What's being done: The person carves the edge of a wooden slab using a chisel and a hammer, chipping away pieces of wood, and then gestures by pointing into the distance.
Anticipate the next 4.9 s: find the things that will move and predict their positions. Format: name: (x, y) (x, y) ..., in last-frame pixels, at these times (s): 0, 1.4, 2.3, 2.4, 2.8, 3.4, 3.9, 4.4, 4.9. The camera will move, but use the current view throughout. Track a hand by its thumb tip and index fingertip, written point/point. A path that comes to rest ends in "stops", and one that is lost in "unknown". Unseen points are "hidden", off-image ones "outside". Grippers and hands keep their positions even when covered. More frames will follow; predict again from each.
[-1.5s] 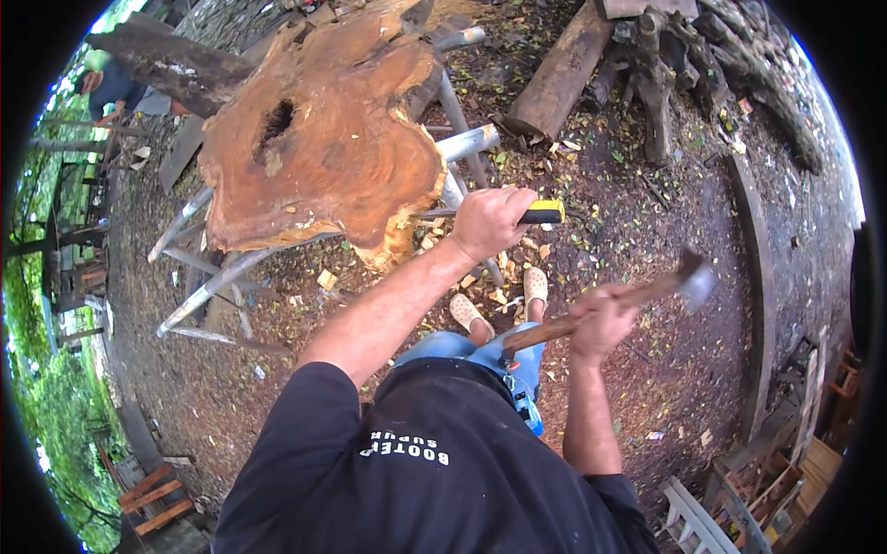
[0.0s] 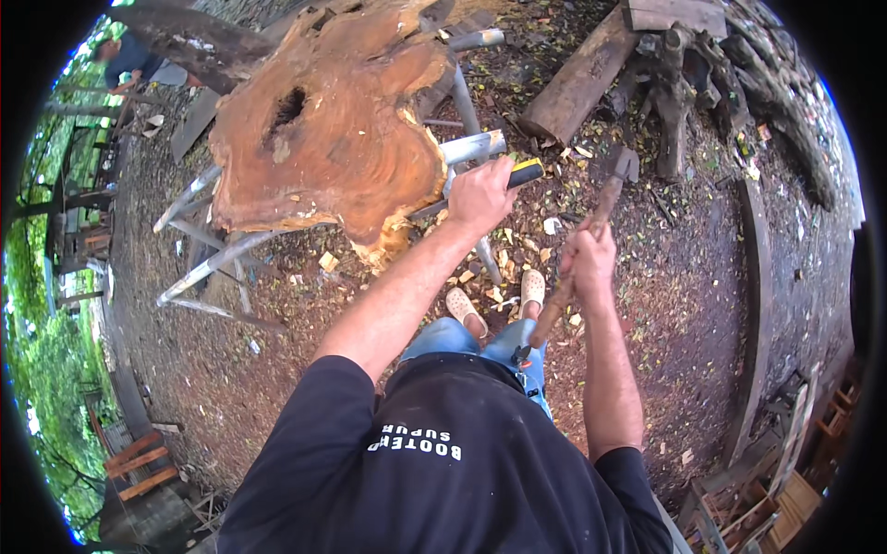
chisel with yellow and black handle: (478, 191) (487, 246) (486, 224) (487, 225) (485, 218) (477, 201) (455, 206) (487, 241) (479, 253)
claw hammer with wooden handle: (589, 242) (593, 314) (566, 312) (586, 319) (585, 297) (571, 267) (585, 277) (579, 310) (580, 331)
left hand: (514, 183)/(507, 166) (522, 252)/(523, 239) (522, 232)/(520, 222) (523, 230)/(519, 220) (524, 221)/(520, 208) (520, 194)/(506, 182) (501, 203)/(481, 191) (521, 254)/(522, 242) (509, 275)/(510, 266)
right hand: (568, 235)/(570, 226) (590, 306)/(589, 299) (552, 311)/(558, 302) (564, 310)/(571, 299) (560, 288)/(564, 281) (550, 266)/(552, 257) (574, 270)/(575, 264) (573, 305)/(574, 299) (561, 328)/(567, 324)

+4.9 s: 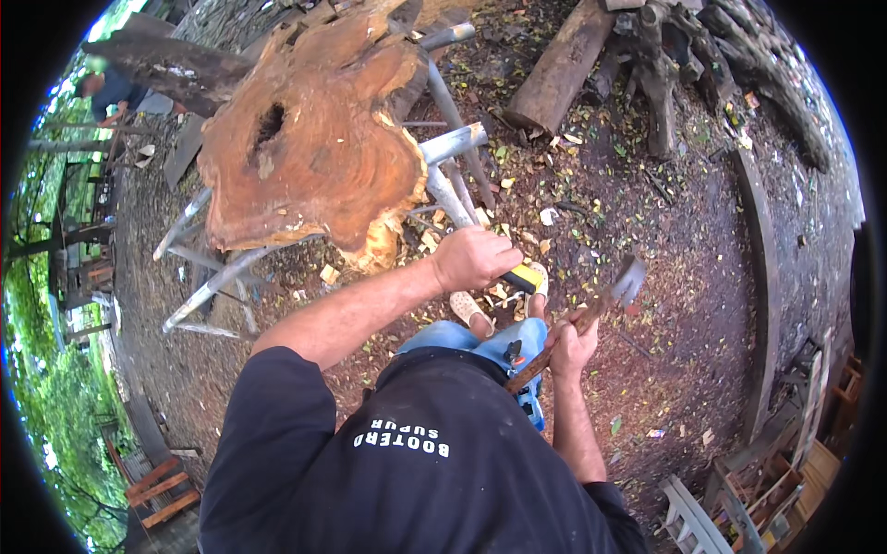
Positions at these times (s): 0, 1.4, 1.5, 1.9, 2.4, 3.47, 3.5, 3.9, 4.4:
chisel with yellow and black handle: (471, 249) (472, 226) (473, 227) (473, 224) (475, 214) (465, 196) (463, 195) (460, 180) (481, 233)
claw hammer with wooden handle: (583, 319) (564, 310) (580, 317) (581, 309) (550, 287) (552, 258) (542, 259) (591, 288) (585, 311)
left hand: (504, 268)/(504, 259) (508, 228)/(509, 225) (510, 228)/(512, 225) (507, 223)/(509, 219) (511, 211)/(513, 198) (504, 189)/(495, 173) (503, 188)/(494, 172) (513, 191)/(495, 181) (521, 246)/(519, 235)
right hand: (564, 317)/(569, 313) (551, 307)/(556, 299) (563, 306)/(570, 299) (563, 298)/(569, 289) (548, 288)/(552, 283) (556, 250)/(560, 237) (547, 252)/(548, 242) (584, 279)/(584, 273) (578, 304)/(579, 299)

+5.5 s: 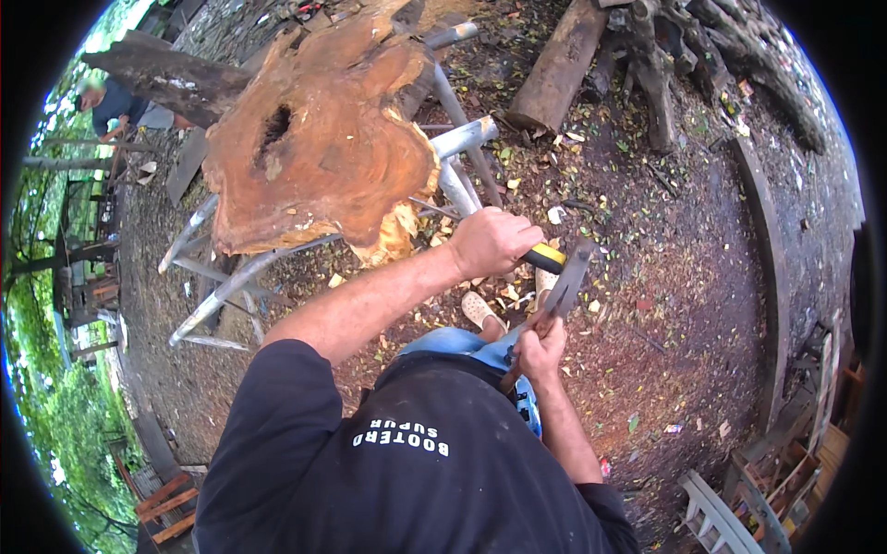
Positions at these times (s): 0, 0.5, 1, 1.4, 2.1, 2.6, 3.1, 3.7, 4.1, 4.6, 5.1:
chisel with yellow and black handle: (489, 233) (482, 220) (481, 210) (479, 213) (474, 210) (470, 202) (450, 263) (351, 240) (378, 256) (494, 247) (480, 288)
claw hammer with wooden handle: (547, 312) (563, 298) (592, 297) (600, 297) (562, 280) (573, 263) (586, 268) (583, 295) (586, 302) (593, 305) (604, 318)
left hand: (524, 250)/(521, 238) (526, 234)/(523, 224) (520, 215)/(521, 206) (520, 217)/(518, 210) (507, 208)/(509, 201) (509, 197)/(506, 187) (502, 287)/(490, 267) (386, 244)/(400, 228) (408, 272)/(426, 260) (542, 269)/(539, 246) (507, 317)/(508, 293)
right hand: (537, 323)/(536, 313) (553, 305)/(557, 295) (575, 291)/(581, 281) (587, 290)/(591, 282) (552, 282)/(554, 273) (548, 264)/(551, 254) (578, 266)/(579, 258) (574, 291)/(575, 287) (577, 294)/(577, 288) (584, 292)/(583, 286) (599, 306)/(600, 303)

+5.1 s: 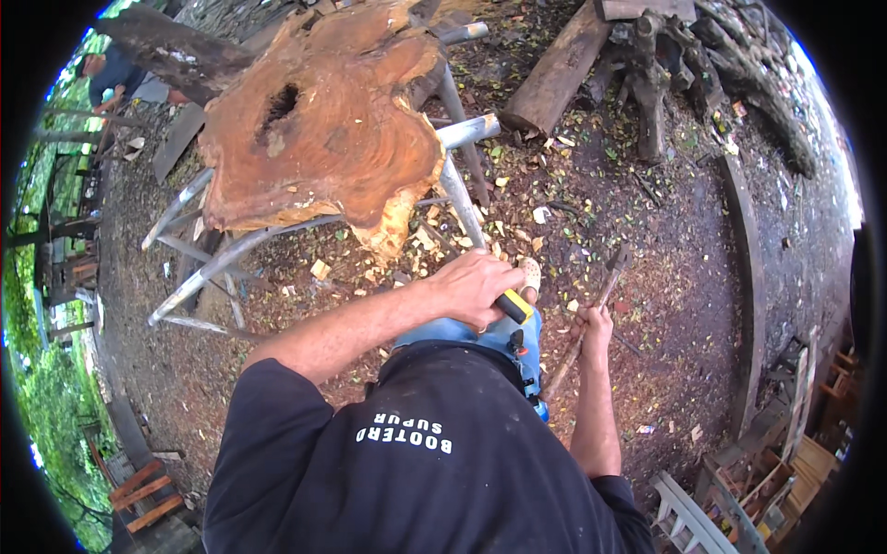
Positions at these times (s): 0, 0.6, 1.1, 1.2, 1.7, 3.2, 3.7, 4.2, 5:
chisel with yellow and black handle: (478, 276) (451, 290) (442, 290) (439, 301) (454, 319) (468, 272) (466, 268) (458, 276) (414, 281)
claw hammer with wooden handle: (590, 316) (588, 343) (562, 373) (548, 386) (494, 417) (499, 417) (497, 404) (501, 414) (472, 376)
left hand: (502, 306)/(505, 283) (466, 311)/(472, 299) (464, 318)/(467, 298) (461, 329)/(467, 310) (479, 368)/(501, 346) (482, 308)/(491, 295) (484, 303)/(493, 292) (475, 304)/(484, 297) (411, 308)/(416, 303)
right hand: (587, 304)/(587, 301) (588, 329)/(588, 324) (556, 368)/(561, 360) (542, 380)/(546, 372) (497, 408)/(502, 403) (496, 407)/(504, 402) (496, 393)/(503, 389) (502, 397)/(506, 395) (461, 371)/(468, 366)

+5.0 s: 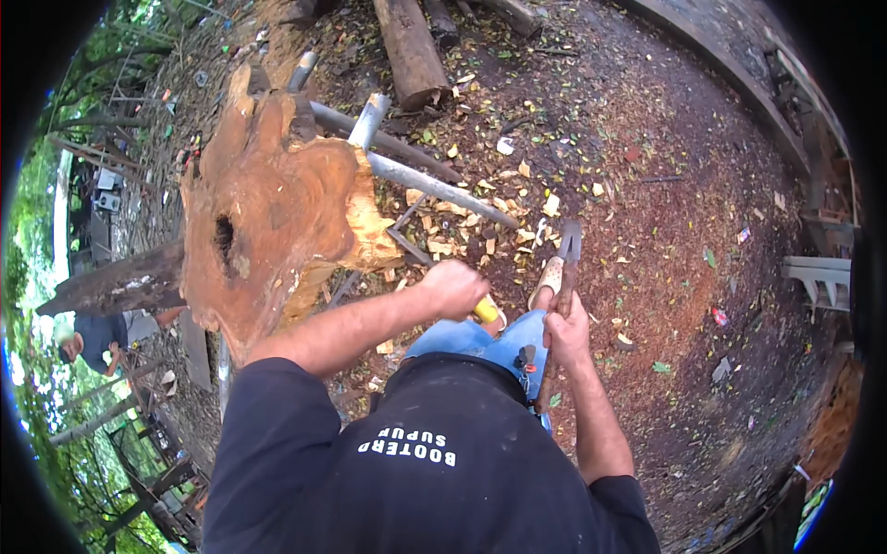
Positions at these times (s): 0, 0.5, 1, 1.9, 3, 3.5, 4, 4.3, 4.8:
chisel with yellow and black handle: (443, 274) (465, 256) (464, 237) (453, 239) (449, 254) (439, 259) (439, 263) (431, 268) (425, 265)
claw hammer with wooden handle: (561, 307) (576, 316) (612, 316) (575, 306) (577, 321) (600, 349) (576, 358) (590, 360) (548, 342)
left hand: (461, 298)/(462, 290) (499, 284)/(498, 268) (498, 248)/(501, 233) (486, 252)/(487, 240) (487, 272)/(487, 252) (483, 274)/(474, 257) (478, 284)/(471, 267) (466, 287)/(463, 271) (456, 292)/(458, 276)
right hand: (549, 312)/(551, 303) (562, 315)/(565, 305) (595, 311)/(601, 301) (550, 311)/(555, 298) (563, 321)/(568, 310) (560, 345)/(568, 335) (535, 347)/(542, 344) (541, 353)/(546, 352) (520, 345)/(528, 330)

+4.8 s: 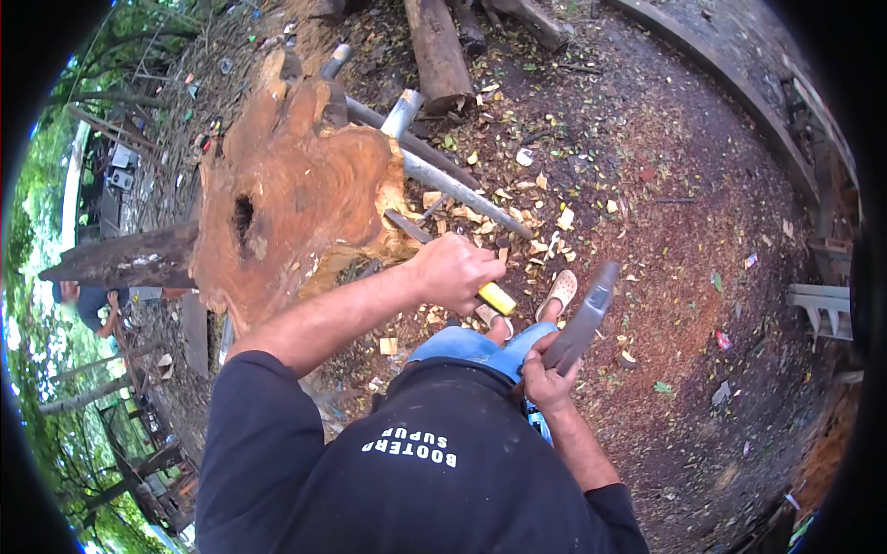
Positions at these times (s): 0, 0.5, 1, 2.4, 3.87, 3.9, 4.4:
chisel with yellow and black handle: (449, 260) (455, 262) (448, 259) (442, 256) (424, 268) (425, 267) (417, 273)
claw hammer with wooden handle: (563, 346) (569, 342) (552, 353) (528, 356) (514, 387) (504, 377) (489, 337)
left hand: (477, 290)/(481, 273) (486, 289)/(492, 272) (474, 283)/(479, 267) (468, 286)/(466, 269) (440, 299)/(447, 280) (442, 299)/(449, 281) (433, 303)/(440, 287)
right hand: (534, 348)/(543, 333) (545, 344)/(552, 332) (520, 338)/(527, 330) (501, 370)/(508, 345) (474, 343)/(485, 350) (469, 338)/(481, 344) (469, 335)/(479, 335)

